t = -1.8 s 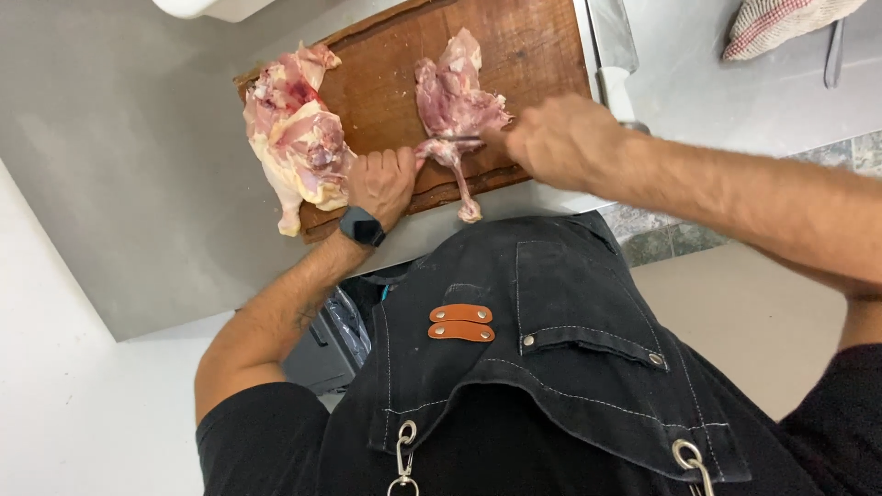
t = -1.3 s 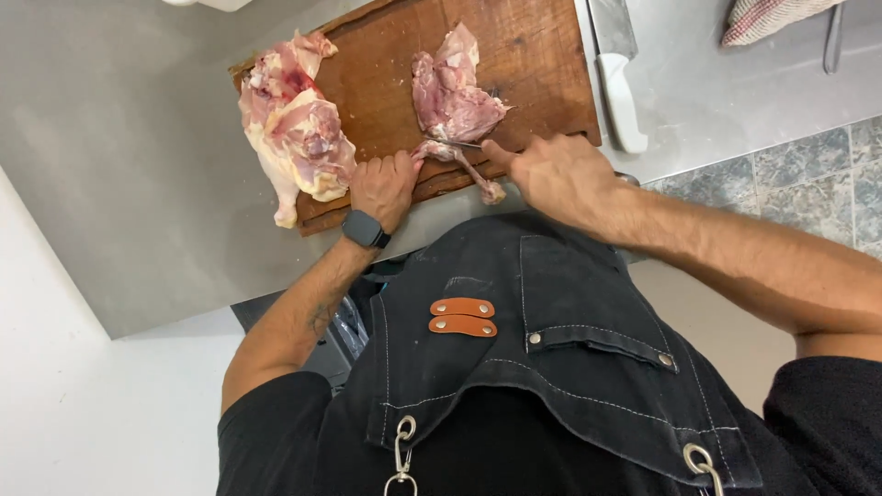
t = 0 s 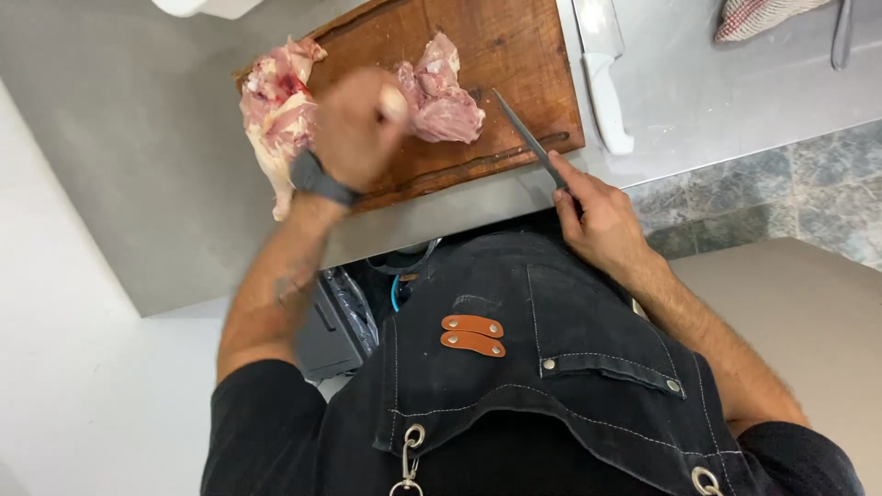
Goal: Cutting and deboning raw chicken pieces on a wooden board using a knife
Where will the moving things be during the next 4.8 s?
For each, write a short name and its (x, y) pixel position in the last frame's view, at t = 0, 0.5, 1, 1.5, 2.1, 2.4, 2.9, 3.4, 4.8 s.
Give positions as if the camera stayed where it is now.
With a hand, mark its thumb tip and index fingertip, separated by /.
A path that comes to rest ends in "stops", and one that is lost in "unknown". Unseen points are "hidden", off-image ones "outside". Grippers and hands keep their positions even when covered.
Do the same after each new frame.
skinless chicken leg meat: (440, 99) (427, 100) (448, 71) (448, 74) (456, 82) stops
jointed chicken leg bone: (393, 105) (379, 120) (439, 126) (449, 122) (460, 129) (453, 130) (452, 135) stops
thin boning knife with dark wooden handle: (542, 154) (545, 145) (510, 140) (512, 130) (541, 102) (527, 147) (523, 154) (526, 156) (513, 159)
left hand: (401, 94)/(398, 105) (374, 139)/(360, 144) (434, 122)/(444, 140) (436, 125)/(451, 135) (462, 154)/(458, 152) (467, 165)/(453, 147) (465, 168)/(455, 151) (437, 145)/(457, 141) (416, 141)/(426, 139)
right hand: (560, 194)/(552, 152) (568, 182)/(556, 145) (538, 157)/(499, 134) (542, 159)/(511, 131) (551, 154)/(529, 116) (557, 180)/(527, 145) (556, 184)/(524, 153) (556, 181)/(524, 150) (537, 184)/(506, 151)

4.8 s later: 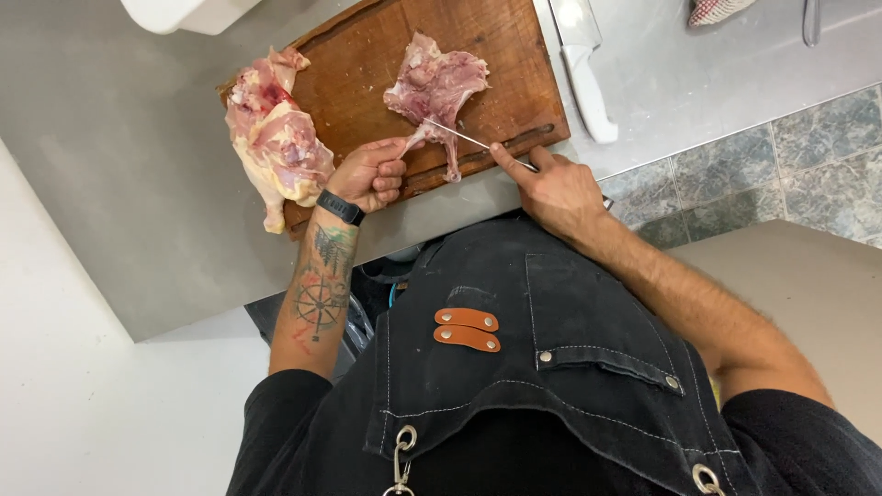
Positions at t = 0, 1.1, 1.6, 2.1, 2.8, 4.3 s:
thin boning knife with dark wooden handle: (499, 152) (498, 136) (498, 147) (492, 144) (504, 135) (478, 141)
left hand: (402, 142)/(412, 139) (419, 134)/(414, 117) (420, 138)/(406, 141) (411, 130)/(401, 131) (410, 129)/(405, 148) (415, 149)/(403, 149)
right hand: (524, 175)/(492, 144) (528, 162)/(495, 134) (530, 169)/(490, 143) (528, 177)/(491, 142) (522, 158)/(496, 125) (507, 162)/(474, 142)

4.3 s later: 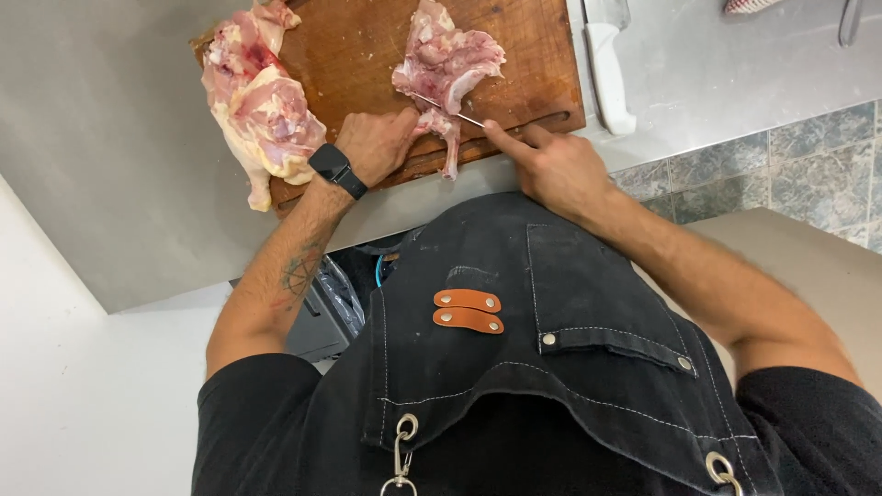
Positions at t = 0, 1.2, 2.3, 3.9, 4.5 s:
skinless chicken leg meat: (445, 58) outside (447, 27) (447, 27) (445, 48)
jointed chicken leg bone: (438, 125) (417, 70) (392, 111) hidden hidden
thin boning knife with dark wooden handle: (491, 128) (544, 109) (501, 116) (735, 23) (706, 23)
left hand: (419, 130)/(405, 129) (393, 84)/(395, 52) (401, 145)/(387, 129) outside (423, 43)/(438, 35)
right hand: (520, 154)/(486, 129) (565, 153)/(552, 104) (528, 154)/(505, 115) (731, 96)/(731, 21) (701, 63)/outside

